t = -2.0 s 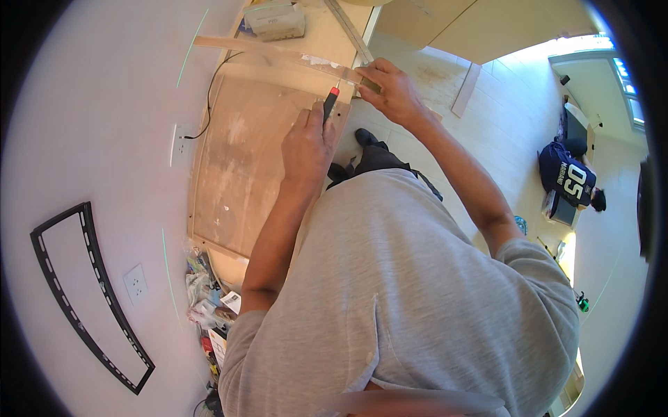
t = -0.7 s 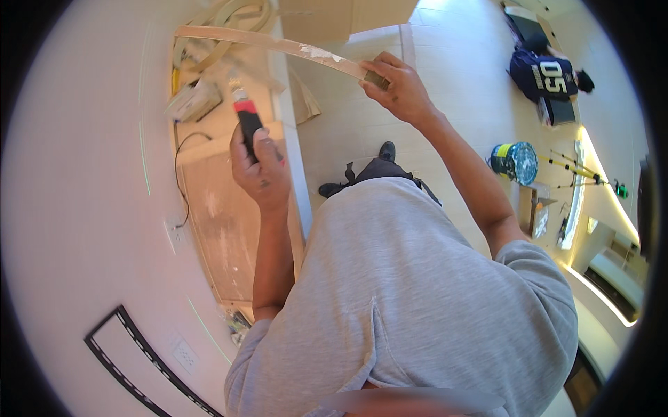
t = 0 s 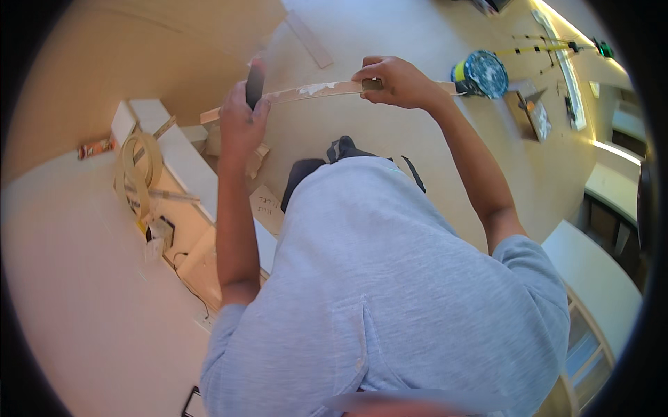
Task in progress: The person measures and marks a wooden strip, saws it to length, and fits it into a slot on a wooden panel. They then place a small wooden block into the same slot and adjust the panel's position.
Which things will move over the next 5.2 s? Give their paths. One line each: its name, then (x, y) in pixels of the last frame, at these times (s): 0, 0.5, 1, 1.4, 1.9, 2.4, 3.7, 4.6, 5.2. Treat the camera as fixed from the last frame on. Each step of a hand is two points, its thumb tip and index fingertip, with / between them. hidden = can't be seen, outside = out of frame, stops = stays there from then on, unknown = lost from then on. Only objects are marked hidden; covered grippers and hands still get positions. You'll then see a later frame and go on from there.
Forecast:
wooden strip with white paint marks: (329, 89) (428, 60) (475, 108) (533, 138) (568, 152) (581, 151) (536, 108) (530, 100) (521, 94)
red and black utility knife: (255, 83) (369, 29) (439, 76) (514, 110) (555, 131) (536, 102) (472, 75) (492, 84) (492, 84)
left hand: (266, 103)/(253, 96) (359, 52)/(355, 46) (429, 91)/(427, 84) (501, 119)/(498, 113) (543, 139)/(540, 132) (525, 106)/(517, 101) (460, 80)/(453, 70) (512, 114)/(516, 103) (504, 123)/(502, 124)
right hand: (369, 94)/(359, 82) (440, 69)/(436, 54) (471, 109)/(478, 109) (527, 134)/(529, 131) (563, 150)/(563, 146) (583, 151)/(581, 148) (540, 113)/(536, 108) (529, 102)/(530, 96) (519, 95)/(519, 90)

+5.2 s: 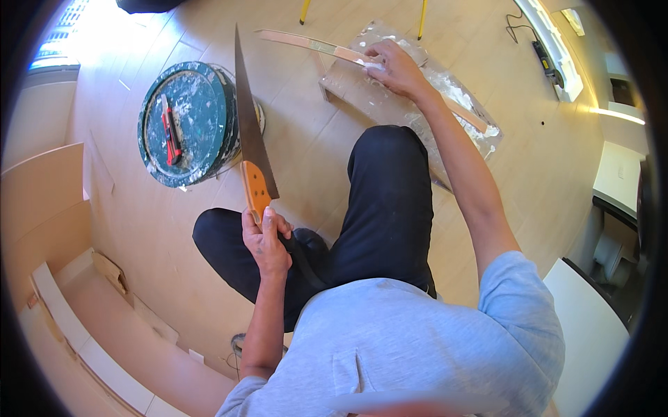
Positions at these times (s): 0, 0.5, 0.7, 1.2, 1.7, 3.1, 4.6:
wooden strip with white paint marks: (376, 66) (358, 71) (357, 70) (356, 69) (356, 69) (354, 68) (356, 74)
hand saw with orange handle: (253, 141) (305, 112) (311, 110) (317, 112) (317, 114) (315, 120) (304, 141)
left hand: (268, 205)/(269, 207) (306, 170)/(306, 164) (312, 170)/(306, 157) (314, 170)/(307, 155) (314, 173)/(305, 157) (317, 181)/(303, 162) (298, 218)/(293, 202)
right hand: (367, 70)/(369, 55) (346, 74)/(346, 59) (341, 71)/(339, 57) (339, 70)/(337, 59) (340, 71)/(336, 59) (338, 73)/(337, 58) (338, 79)/(334, 65)

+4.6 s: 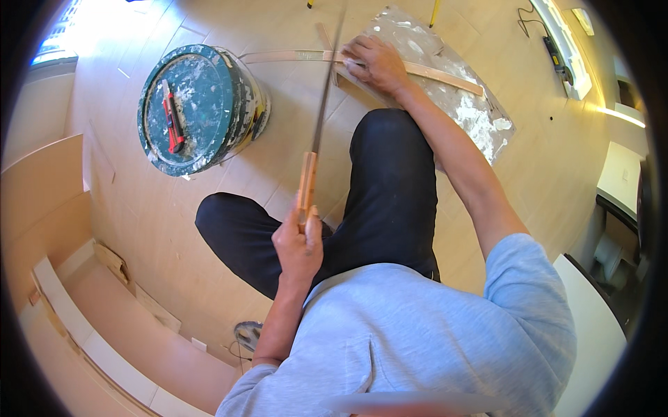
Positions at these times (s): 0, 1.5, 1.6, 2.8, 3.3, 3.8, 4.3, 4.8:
hand saw with orange handle: (317, 130) (324, 121) (324, 120) (330, 87) (329, 97) (327, 102) (325, 113) (327, 114)
left hand: (307, 209)/(302, 192) (318, 195)/(308, 176) (317, 195)/(307, 176) (324, 154)/(314, 138) (323, 163)/(312, 142) (324, 163)/(311, 142) (321, 174)/(310, 153) (325, 166)/(314, 148)

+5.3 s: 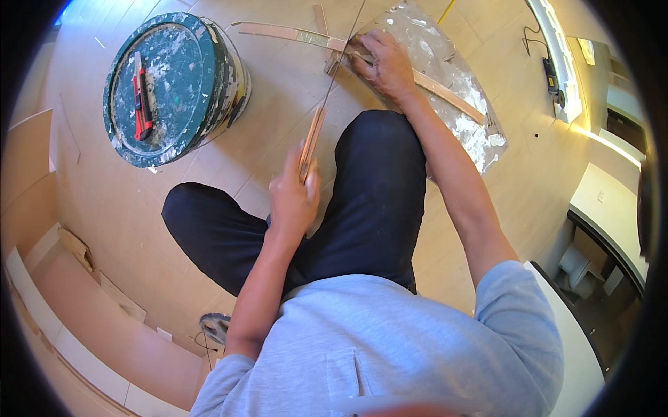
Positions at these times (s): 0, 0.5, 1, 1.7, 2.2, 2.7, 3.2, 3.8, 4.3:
wooden strip with white paint marks: (367, 55) (371, 50) (373, 47) (372, 56) (378, 52) (380, 54) (384, 57) (456, 87) (468, 59)
hand saw with orange handle: (328, 92) (313, 124) (323, 96) (321, 108) (327, 94) (348, 57) (328, 97) (333, 39) (421, 68)
left hand: (311, 173)/(302, 150) (291, 200)/(284, 179) (310, 155)/(302, 148) (306, 168)/(299, 153) (301, 167)/(296, 154) (323, 135)/(316, 123) (311, 156)/(305, 148) (310, 126)/(296, 103) (384, 101)/(393, 67)
right hand: (353, 59)/(353, 42) (357, 51)/(357, 35) (357, 52)/(357, 36) (359, 50)/(359, 34) (362, 52)/(363, 37) (362, 51)/(363, 38) (360, 53)/(362, 39) (400, 51)/(405, 28) outside

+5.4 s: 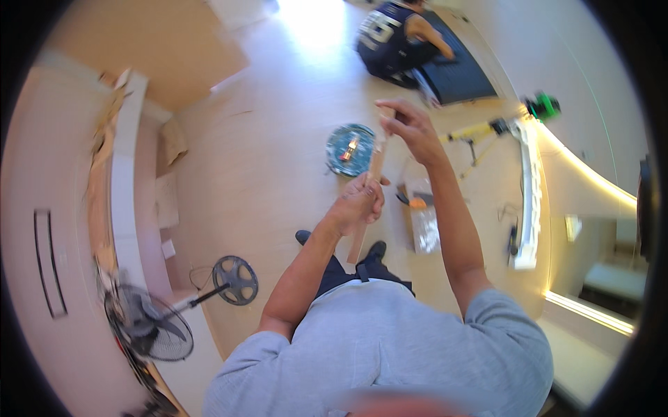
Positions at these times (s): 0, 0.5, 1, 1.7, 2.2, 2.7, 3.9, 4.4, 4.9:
wooden strip with white paint marks: (369, 188) (237, 166) (162, 154) (112, 154) (95, 142) (98, 163) (111, 167) stops
left hand: (375, 178)/(386, 183) (232, 168)/(244, 169) (157, 155)/(164, 149) (110, 162)/(112, 158) (95, 161)/(91, 163) (103, 166)/(105, 167) (112, 167)/(114, 171) (117, 163)/(119, 167) (118, 162)/(121, 166)
right hand: (384, 123)/(377, 107) (238, 109)/(241, 98) (161, 134)/(165, 133) (114, 141)/(117, 144) (94, 131)/(97, 132) (93, 157)/(96, 159) (107, 171)/(106, 170) stops

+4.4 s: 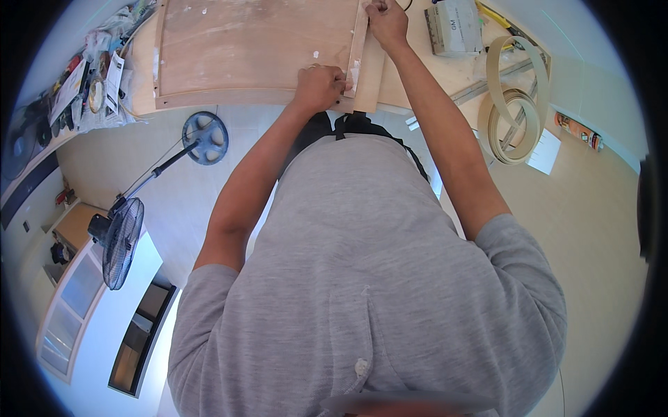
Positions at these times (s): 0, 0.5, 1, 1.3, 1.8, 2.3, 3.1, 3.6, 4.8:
wooden strip with white paint marks: (358, 44) (358, 42) (361, 31) (360, 31) (358, 40) (358, 51) (476, 91) (341, 57) (282, 134)
left hand: (348, 84)/(338, 84) (348, 87)/(340, 86) (346, 88)/(340, 88) (347, 87)/(340, 86) (347, 87)/(340, 87) (344, 85)/(339, 76) (382, 128)/(378, 118) (267, 95)/(272, 87) (263, 140)/(311, 145)
right hand: (368, 3)/outside (351, 15)/(368, 6) (353, 18)/(373, 5) (355, 21)/(372, 9) (351, 18)/(371, 8) (357, 17)/(374, 11) (562, 84)/(565, 63) (457, 36)/(465, 4) (322, 141)/(340, 126)

